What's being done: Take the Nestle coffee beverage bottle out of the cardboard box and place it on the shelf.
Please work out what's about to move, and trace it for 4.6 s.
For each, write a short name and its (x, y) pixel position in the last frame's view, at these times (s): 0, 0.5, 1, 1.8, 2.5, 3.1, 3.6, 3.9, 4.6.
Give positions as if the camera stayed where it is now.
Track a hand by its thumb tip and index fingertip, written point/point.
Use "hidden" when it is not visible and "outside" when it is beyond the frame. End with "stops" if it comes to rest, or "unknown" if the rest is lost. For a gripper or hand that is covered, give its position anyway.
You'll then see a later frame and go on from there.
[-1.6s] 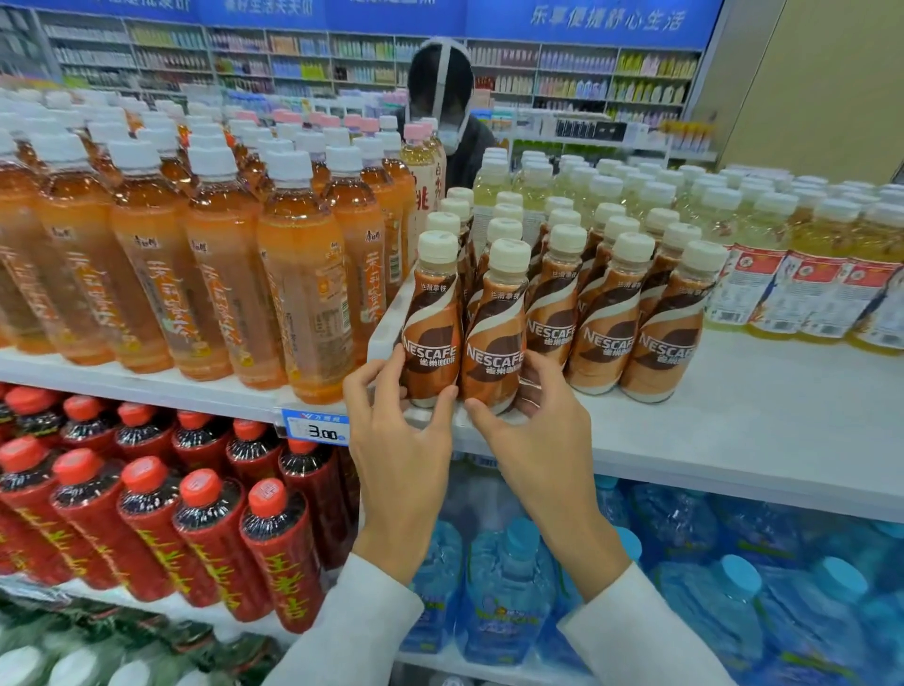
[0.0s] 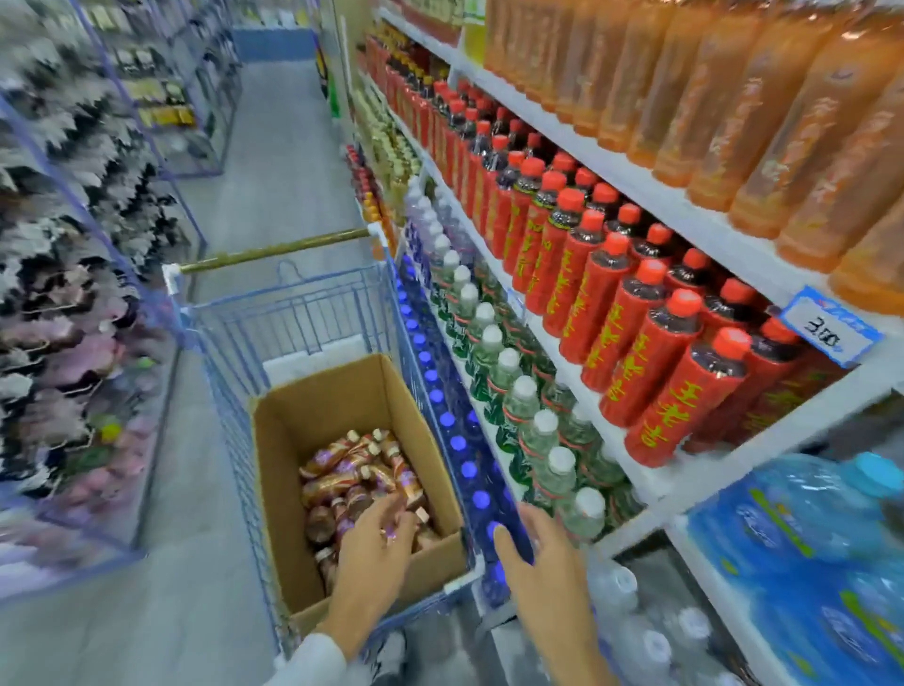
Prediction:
purple-label Nescafe bottle: hidden (338, 474) (328, 475) (312, 477) (353, 419) (816, 644) hidden hidden hidden
purple-label Nescafe bottle: hidden (387, 546) (387, 546) (384, 520) (422, 445) outside hidden hidden hidden
left hand: (413, 510)/(408, 494) (332, 494)/(331, 503) (362, 479)/(353, 491) (320, 491)/(311, 497) (364, 449)/(364, 433) outside/(793, 635) unknown
right hand: (493, 527)/(510, 500) (378, 522)/(388, 511) (381, 519)/(392, 511) (345, 525)/(391, 544) (401, 459)/(414, 454) outside unknown

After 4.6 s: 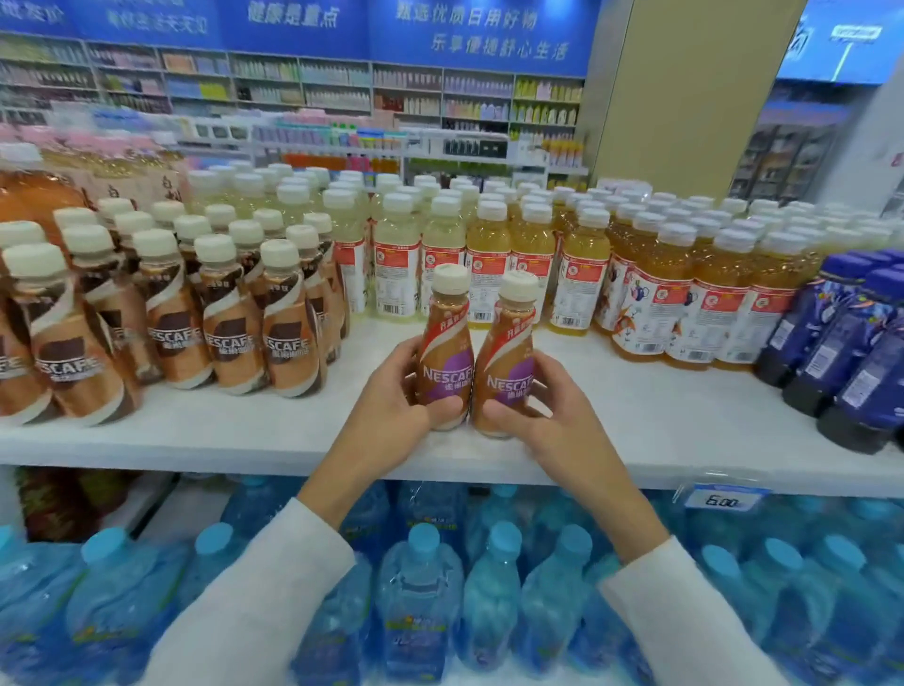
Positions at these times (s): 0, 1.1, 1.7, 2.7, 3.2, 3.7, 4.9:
purple-label Nescafe bottle: (445, 349) (429, 301) stops
purple-label Nescafe bottle: (506, 356) (476, 304) (476, 304) (473, 312) stops
left hand: (466, 410)/(443, 345) (437, 346)/(421, 314) (439, 343)/(419, 312) (412, 392)/(381, 357) outside unknown
right hand: (483, 407)/(506, 354) (452, 348)/(488, 320) (451, 345)/(487, 319) (454, 417)/(471, 378) outside outside outside

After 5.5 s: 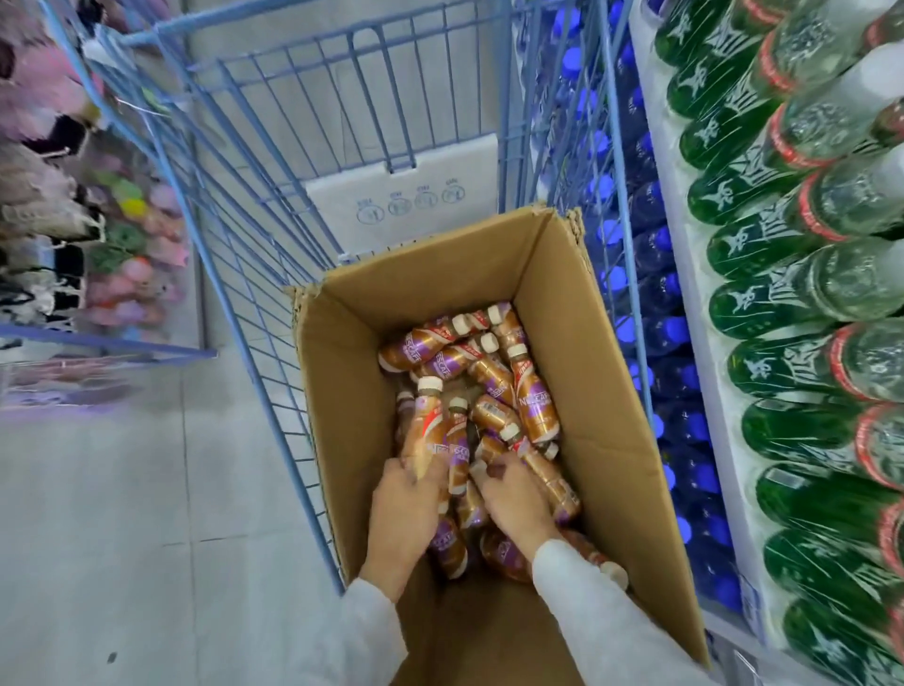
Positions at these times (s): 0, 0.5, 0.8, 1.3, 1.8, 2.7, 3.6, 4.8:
purple-label Nescafe bottle: (425, 436) (394, 502) (388, 580) hidden hidden hidden hidden hidden
purple-label Nescafe bottle: (484, 481) (455, 445) (482, 478) outside hidden hidden hidden hidden
left hand: (440, 452)/(422, 458) (390, 504)/(390, 509) (414, 571)/(397, 531) outside unknown
right hand: (472, 463)/(484, 453) (430, 446)/(459, 444) (453, 474)/(494, 442) outside unknown

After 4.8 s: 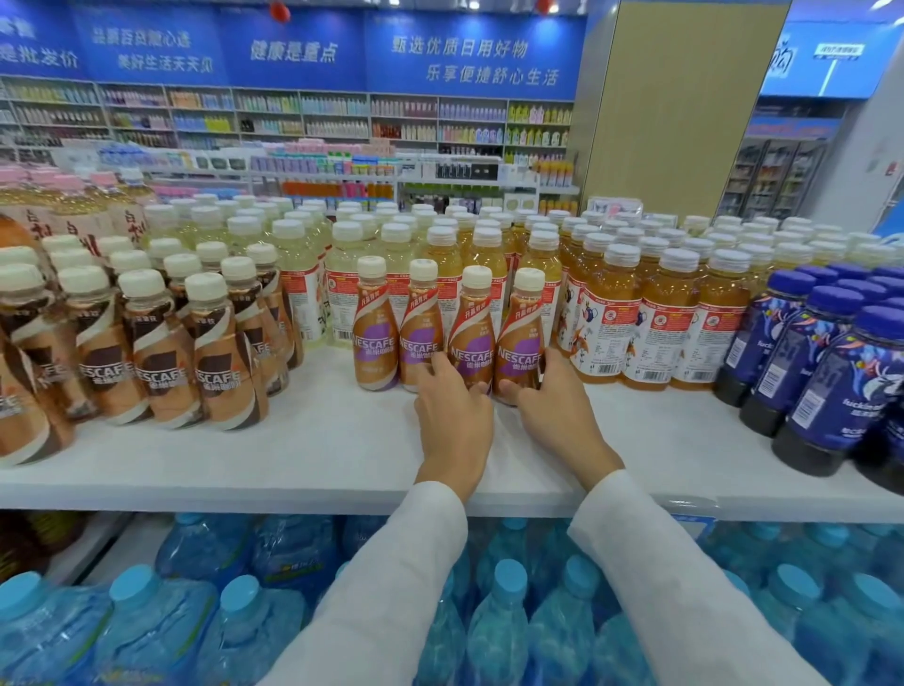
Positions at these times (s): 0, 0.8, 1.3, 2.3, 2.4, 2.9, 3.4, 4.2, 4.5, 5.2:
left hand: (482, 378)/(448, 346) (482, 370)/(435, 347) (482, 371)/(435, 346) (464, 441)/(440, 416) (437, 492)/(418, 463) outside unknown
right hand: (499, 378)/(523, 343) (497, 373)/(524, 338) (496, 371)/(524, 336) (525, 469)/(529, 428) (498, 508)/(499, 463) outside unknown

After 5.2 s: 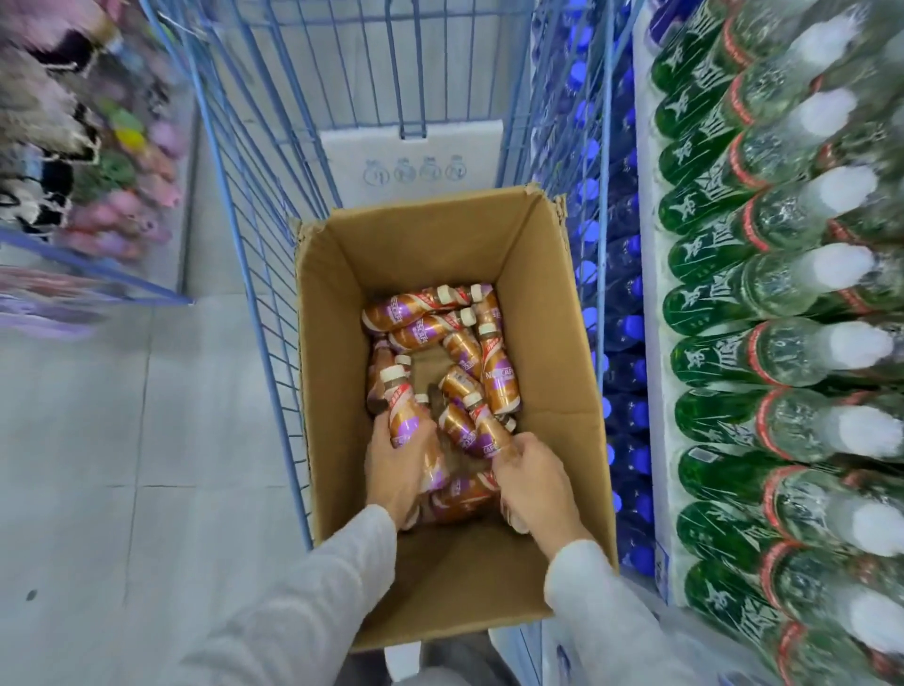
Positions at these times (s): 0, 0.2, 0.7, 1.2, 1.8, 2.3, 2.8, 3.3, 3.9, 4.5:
purple-label Nescafe bottle: (411, 427) (391, 448) (390, 486) (419, 569) hidden hidden hidden hidden hidden hidden
purple-label Nescafe bottle: (490, 430) (487, 426) (493, 417) (586, 596) hidden hidden hidden hidden hidden hidden
left hand: (427, 417)/(401, 408) (412, 438)/(387, 423) (421, 493)/(383, 452) (433, 627)/(450, 540) unknown
right hand: (496, 452)/(509, 436) (475, 445)/(510, 420) (465, 440)/(495, 418) outside/(587, 596) unknown

